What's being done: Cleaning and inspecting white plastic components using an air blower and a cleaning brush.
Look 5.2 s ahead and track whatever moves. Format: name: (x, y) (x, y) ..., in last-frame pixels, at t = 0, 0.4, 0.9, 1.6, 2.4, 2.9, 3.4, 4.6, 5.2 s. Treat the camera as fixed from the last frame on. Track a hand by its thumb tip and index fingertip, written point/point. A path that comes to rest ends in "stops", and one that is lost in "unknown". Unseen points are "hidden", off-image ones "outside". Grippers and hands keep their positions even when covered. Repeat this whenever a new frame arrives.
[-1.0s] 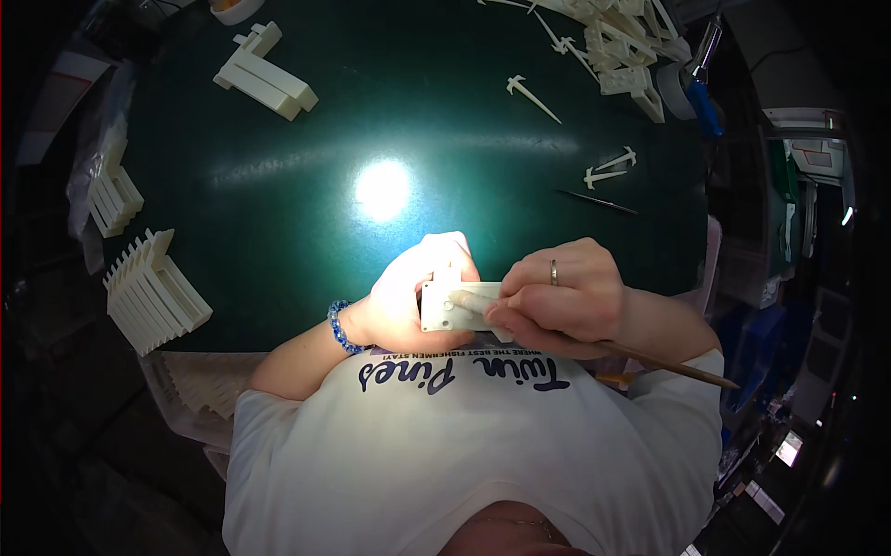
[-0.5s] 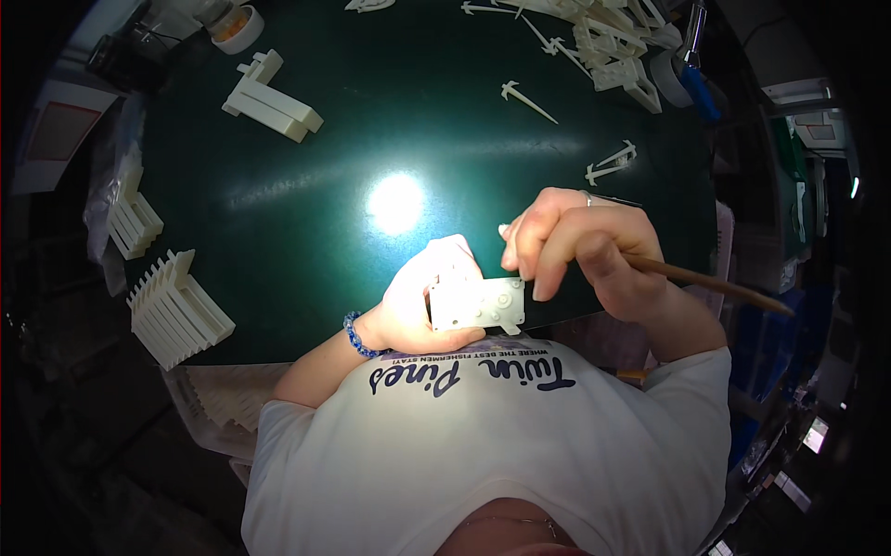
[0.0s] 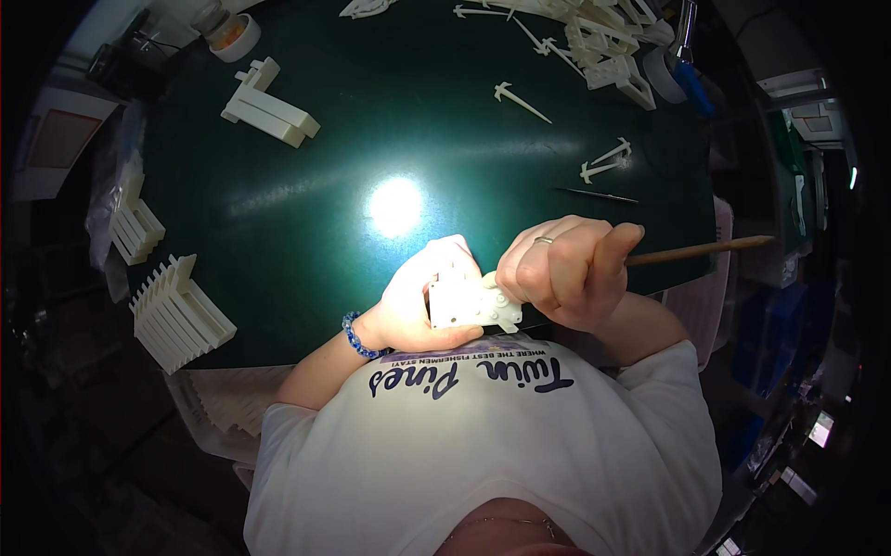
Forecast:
wooden cleaning brush with white tip: (631, 260) (625, 266) (621, 244) (616, 241) (655, 252) (666, 183) (600, 233) (652, 121) (533, 216)
white L-shaped plastic component: (472, 303) (473, 306) (470, 301) (469, 297) (467, 297) (465, 290) (218, 140) (254, 120) (254, 120)
white L-shaped plastic component: (620, 78) (620, 78) (620, 78) (620, 78) (620, 78) (620, 78) (620, 78) (629, 82) (514, 206)
left hand: (476, 335)/(479, 286) (479, 335)/(479, 288) (474, 331)/(475, 279) (476, 327)/(475, 276) (466, 333)/(471, 282) (471, 325)/(461, 289) (204, 129)/(206, 136) (487, 247)/(497, 224) (511, 260)/(496, 190)
right hand: (638, 228)/(576, 304) (613, 245)/(562, 318) (571, 233)/(547, 310) (562, 198)/(539, 305) (659, 186)/(573, 308) (686, 157)/(645, 163) (569, 207)/(562, 220) (646, 96)/(657, 90) (505, 200)/(491, 192)

